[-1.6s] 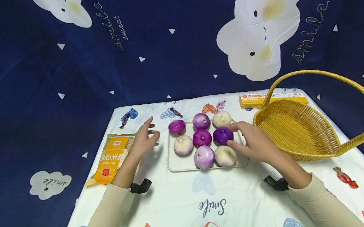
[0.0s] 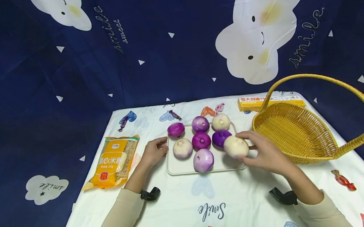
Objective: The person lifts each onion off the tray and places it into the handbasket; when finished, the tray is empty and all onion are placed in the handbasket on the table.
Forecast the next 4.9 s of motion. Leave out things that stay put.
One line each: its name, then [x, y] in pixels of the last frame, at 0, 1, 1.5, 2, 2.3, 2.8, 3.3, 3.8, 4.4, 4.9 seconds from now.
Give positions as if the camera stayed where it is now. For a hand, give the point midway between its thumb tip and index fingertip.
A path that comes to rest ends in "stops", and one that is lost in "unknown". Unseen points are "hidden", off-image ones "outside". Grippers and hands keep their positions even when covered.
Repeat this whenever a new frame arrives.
white onion: [236, 147] [276, 130] [282, 129] stops
dark purple onion: [220, 138] [220, 138] [221, 139] [221, 140] [225, 138] [268, 117] [264, 127] stops
right hand: [235, 148] [267, 122] [220, 142] [219, 143] [225, 141] [266, 119] [263, 130] [260, 121] [217, 120] [218, 121]

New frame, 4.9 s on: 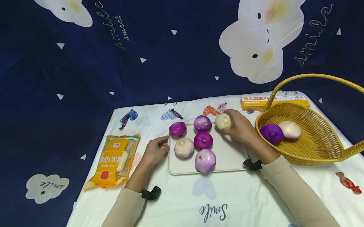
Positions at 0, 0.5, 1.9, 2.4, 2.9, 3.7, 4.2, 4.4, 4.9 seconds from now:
white onion: [224, 122] [277, 110] [276, 117] stops
pale lilac onion: [205, 161] [205, 161] [205, 161] [205, 161] [206, 160] [216, 147] [276, 122] [291, 128] [295, 133]
right hand: [221, 121] [276, 108] [272, 115] [250, 121] [205, 162] [216, 151] [277, 128] [291, 131] [296, 135]

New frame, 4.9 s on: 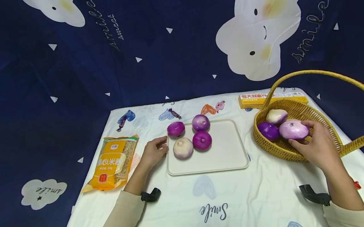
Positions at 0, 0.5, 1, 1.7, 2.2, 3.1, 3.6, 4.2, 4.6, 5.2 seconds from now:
pale lilac onion: [293, 130] [289, 141] [286, 142] stops
magenta onion: [202, 141] [202, 141] [202, 141] [201, 141] [204, 142] [305, 120] [310, 122] [313, 127] [312, 146] [312, 146]
right hand: [295, 133] [288, 131] [235, 127] [198, 144] [202, 144] [307, 119] [313, 121] [314, 125] [274, 115] [197, 126]

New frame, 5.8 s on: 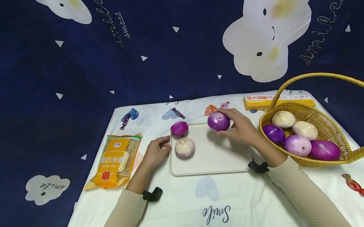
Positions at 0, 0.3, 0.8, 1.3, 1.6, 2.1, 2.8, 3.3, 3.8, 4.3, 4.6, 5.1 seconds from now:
purple onion: [218, 121] [260, 116] [314, 126] [302, 125] [297, 126] [303, 127] stops
white and purple onion: [185, 148] [185, 148] [185, 148] [185, 148] [185, 148] [185, 148] [184, 148] [185, 148] [239, 123] [285, 128] [284, 126] [279, 115]
right hand: [215, 122] [258, 116] [315, 123] [299, 123] [296, 121] [243, 119] [181, 151] [181, 150] [238, 128] [285, 132] [283, 128] [279, 115]

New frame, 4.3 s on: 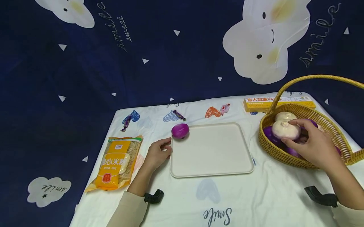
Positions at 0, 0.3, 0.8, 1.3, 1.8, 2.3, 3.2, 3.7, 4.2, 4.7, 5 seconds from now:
white and purple onion: [286, 129] [284, 128] [280, 117] [275, 118] [280, 118] stops
magenta onion: [180, 131] [180, 131] [180, 131] [180, 131] [180, 131] [177, 132] [188, 131] [245, 115] [292, 133] [289, 134] [289, 134]
right hand: [286, 133] [284, 130] [279, 116] [265, 115] [191, 123] [172, 134] [184, 132] [242, 117] [289, 134] stops

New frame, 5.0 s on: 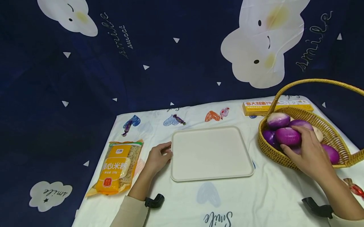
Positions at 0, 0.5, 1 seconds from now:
right hand: [286, 137] [290, 138] [255, 148]

